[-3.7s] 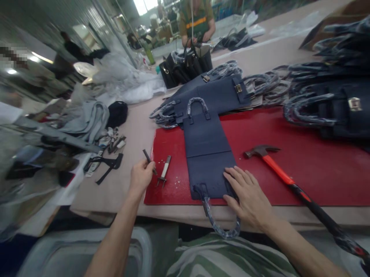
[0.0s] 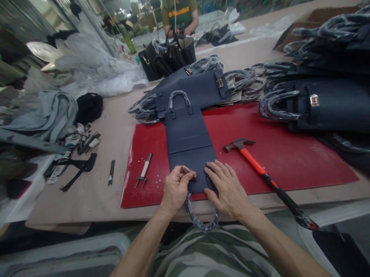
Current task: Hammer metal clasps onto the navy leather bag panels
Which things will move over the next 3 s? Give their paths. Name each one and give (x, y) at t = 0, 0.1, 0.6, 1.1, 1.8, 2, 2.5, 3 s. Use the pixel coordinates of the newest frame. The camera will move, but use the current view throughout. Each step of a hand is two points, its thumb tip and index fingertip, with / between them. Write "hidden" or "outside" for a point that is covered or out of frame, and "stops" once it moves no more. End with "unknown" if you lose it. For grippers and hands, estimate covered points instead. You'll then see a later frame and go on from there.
claw hammer with orange and black handle: (265, 177) (265, 177) (265, 177) (277, 192) outside (264, 199) (264, 167) (268, 182)
slim metal hole punch: (187, 173) (187, 173) (193, 177) (199, 172) (200, 173) (200, 178) (199, 179) (181, 176)
navy leather bag panel with handles: (190, 148) (190, 148) (190, 148) (190, 148) (190, 148) (190, 148) (190, 148) (195, 154)
left hand: (168, 174)/(169, 175) (168, 174)/(170, 175) (173, 180)/(176, 180) (175, 180)/(178, 181) (176, 181)/(179, 183) (176, 181)/(179, 183) (175, 181)/(178, 183) (160, 174)/(163, 176)
right hand: (186, 190)/(183, 172) (186, 190)/(183, 172) (196, 185)/(194, 171) (229, 180)/(230, 180) (248, 177)/(255, 189) (219, 197)/(227, 204) (218, 169)/(218, 167) (198, 198)/(197, 190)

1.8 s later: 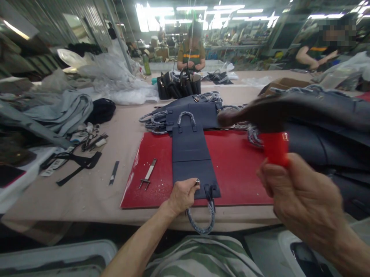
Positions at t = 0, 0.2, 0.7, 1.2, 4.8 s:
claw hammer with orange and black handle: (279, 158) (243, 197) (244, 181) (251, 195) (251, 195)
slim metal hole punch: (197, 183) (196, 188) (196, 188) (181, 185) (140, 186)
navy leather bag panel with handles: (192, 160) (192, 160) (192, 160) (195, 166) (184, 155)
left hand: (176, 188)/(178, 191) (176, 189)/(178, 191) (176, 189)/(178, 191) (164, 180)/(166, 183) (142, 177)/(142, 179)
right hand: (233, 175)/(237, 187) (213, 199)/(218, 206) (211, 182)/(211, 181) (193, 206)/(193, 199) (182, 191)/(181, 199)

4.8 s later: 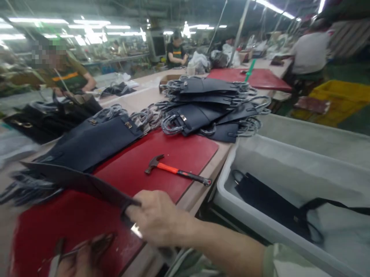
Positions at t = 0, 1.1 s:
slim metal hole punch: (78, 251) (118, 212)
navy leather bag panel with handles: (87, 185) (146, 187)
left hand: (75, 238)/(79, 238) (87, 227)/(91, 227)
right hand: (114, 219)/(120, 227) (155, 216)/(156, 212)

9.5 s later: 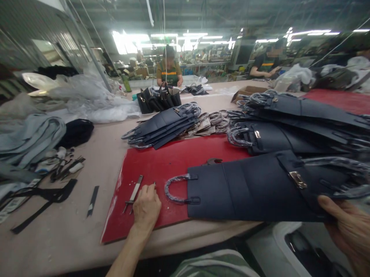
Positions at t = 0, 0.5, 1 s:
navy leather bag panel with metal clasp: (251, 189) (231, 175) (193, 163)
left hand: (131, 192)/(133, 189) (141, 204)/(148, 199) (160, 237)/(170, 228)
right hand: (295, 191)/(296, 200) (254, 152)/(256, 152) (181, 116)/(184, 113)

